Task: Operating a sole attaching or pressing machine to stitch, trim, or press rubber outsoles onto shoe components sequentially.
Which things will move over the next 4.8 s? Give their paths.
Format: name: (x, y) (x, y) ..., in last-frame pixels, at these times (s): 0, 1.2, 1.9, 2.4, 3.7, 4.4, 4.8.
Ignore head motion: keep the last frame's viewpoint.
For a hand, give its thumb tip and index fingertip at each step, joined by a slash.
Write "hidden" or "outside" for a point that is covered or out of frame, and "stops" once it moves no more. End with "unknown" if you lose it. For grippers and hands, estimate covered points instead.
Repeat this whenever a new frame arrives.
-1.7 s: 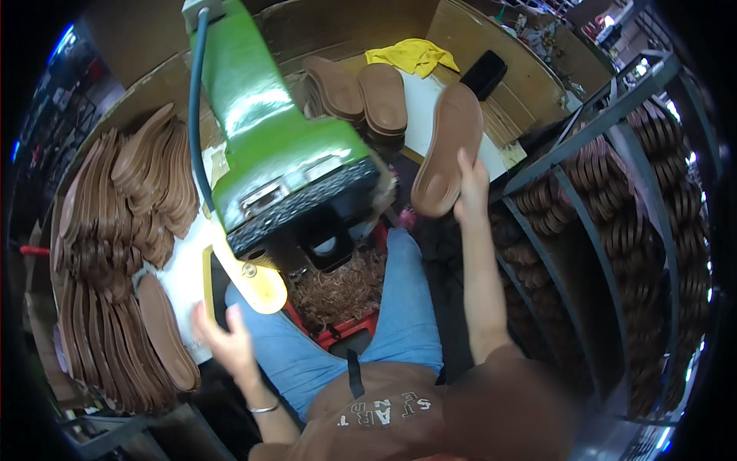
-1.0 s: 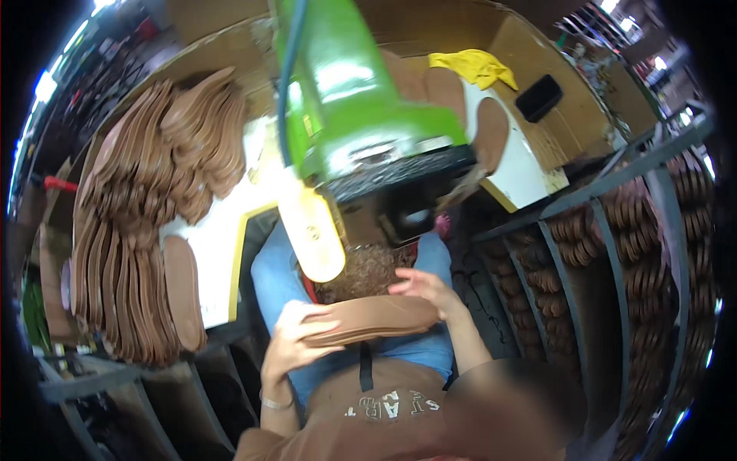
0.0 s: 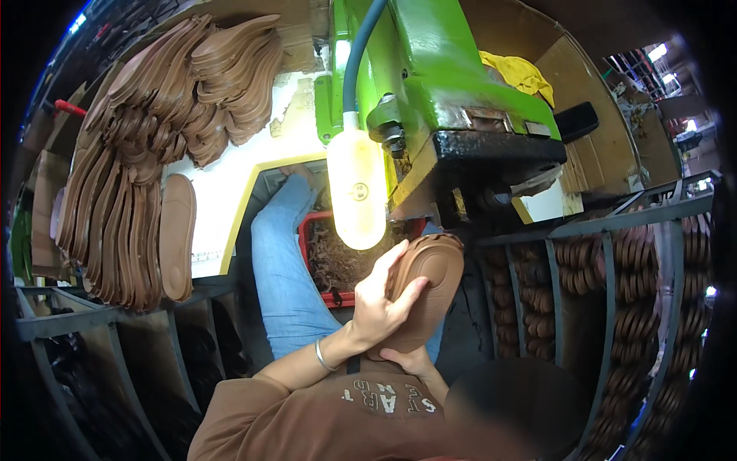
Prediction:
brown rubber sole: (421, 294) (407, 289) (422, 289) (437, 254) (388, 290) (443, 257) (345, 254)
left hand: (417, 278)/(402, 243) (426, 247)/(407, 256) (398, 259)/(395, 243) (388, 253)/(384, 230) (384, 245)/(384, 241) (379, 251)/(376, 224) (279, 238)/(277, 218)
right hand: (383, 350)/(388, 324) (378, 344)/(375, 323) (440, 335)/(442, 318) (499, 246)/(505, 234) (392, 299)/(395, 280) (510, 237)/(513, 225) (426, 231)/(432, 203)

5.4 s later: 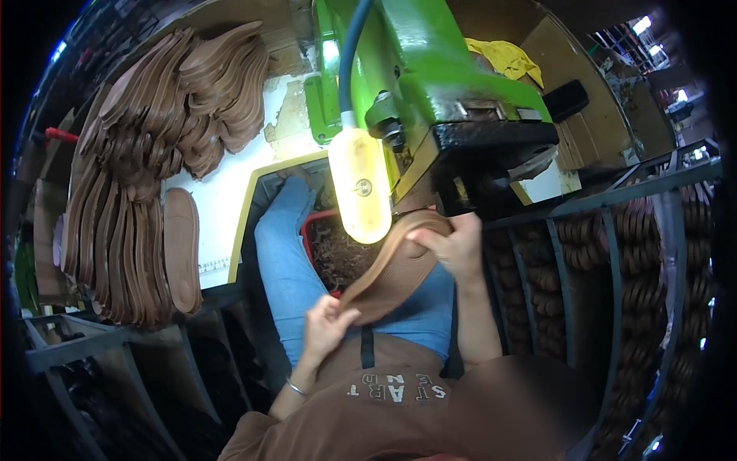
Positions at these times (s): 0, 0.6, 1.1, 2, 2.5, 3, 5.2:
brown rubber sole: (394, 270) (417, 245) (390, 247) (562, 170) (535, 153) hidden hidden
brown rubber sole: (182, 249) (182, 249) (182, 249) (181, 234) (330, 274) (412, 273) (366, 247)
left hand: (354, 309)/(343, 307) (349, 259)/(331, 248) (332, 250)/(311, 245) (196, 274)/(174, 272) (297, 299)/(261, 245) (424, 237)/(419, 232) (311, 246)/(311, 233)
right hand: (412, 237)/(430, 208) (494, 239)/(499, 224) (481, 196)/(478, 188) (552, 193)/(563, 194) (489, 207)/(515, 193) (394, 322)/(395, 300) (463, 214)/(470, 196)

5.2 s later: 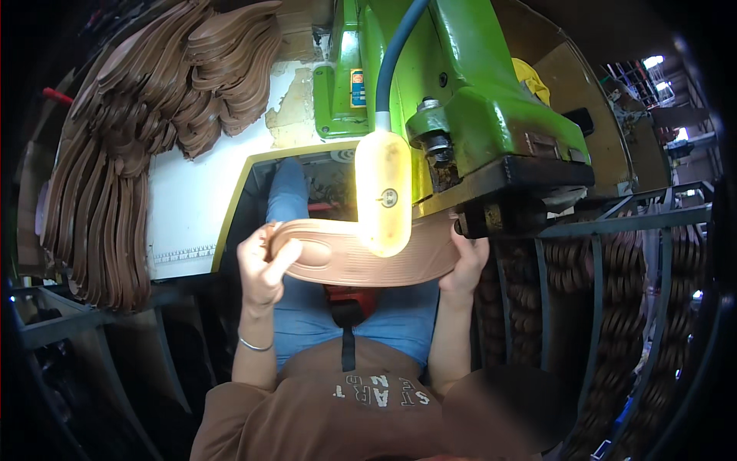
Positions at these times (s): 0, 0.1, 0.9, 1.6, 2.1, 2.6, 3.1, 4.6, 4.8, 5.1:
brown rubber sole: (363, 254) (352, 260) (407, 280) (445, 270) (423, 276) (432, 278) (433, 261) (415, 271) (482, 266) (565, 147)
left hand: (302, 246)/(303, 232) (276, 248)/(276, 237) (412, 247)/(407, 241) (392, 258)/(388, 243) (415, 244)/(412, 236) (417, 243)/(414, 238) (377, 254)/(372, 235) (399, 269)/(388, 244) (354, 260)/(357, 248) (332, 240)/(339, 247)
right hand: (460, 227)/(468, 209) (441, 232)/(447, 210) (383, 315)/(391, 289) (497, 291)/(496, 278) (415, 325)/(417, 305) (422, 332)/(420, 313) (497, 268)/(497, 253) (400, 254)/(420, 232) (509, 243)/(519, 225) (556, 183)/(572, 187)

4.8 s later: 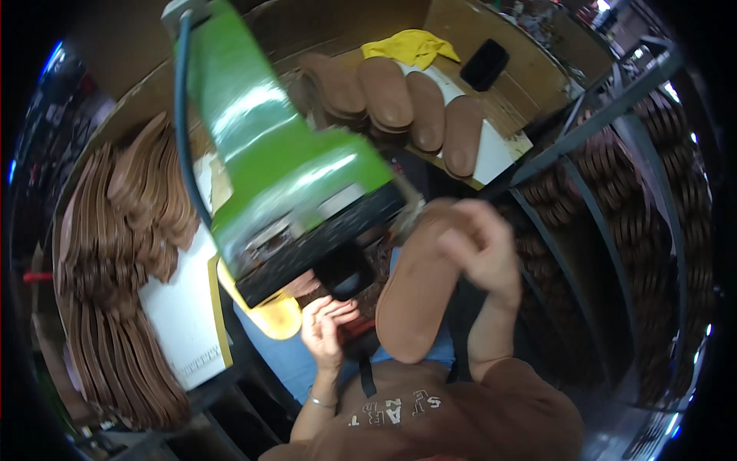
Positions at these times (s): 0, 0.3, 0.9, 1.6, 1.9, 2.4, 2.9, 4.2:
brown rubber sole: (424, 280) (478, 98) (429, 109) (429, 111) (432, 116) (435, 117) (435, 117) hidden
brown rubber sole: (136, 156) (136, 156) (136, 156) (136, 156) (136, 156) (136, 156) (136, 156) (359, 331)
left hand: (325, 313)/(327, 299) (307, 299)/(316, 301) (259, 314)/(268, 317) (264, 313)/(271, 316) (262, 313)/(269, 315) (264, 314)/(270, 315) (253, 301)/(255, 301) (351, 327)/(329, 294)
right hand: (452, 236)/(456, 211) (487, 138)/(509, 130) (437, 139)/(450, 129) (430, 141)/(444, 141) (432, 149)/(445, 150) (457, 170)/(485, 153) (455, 159)/(478, 155) (395, 354)/(385, 329)

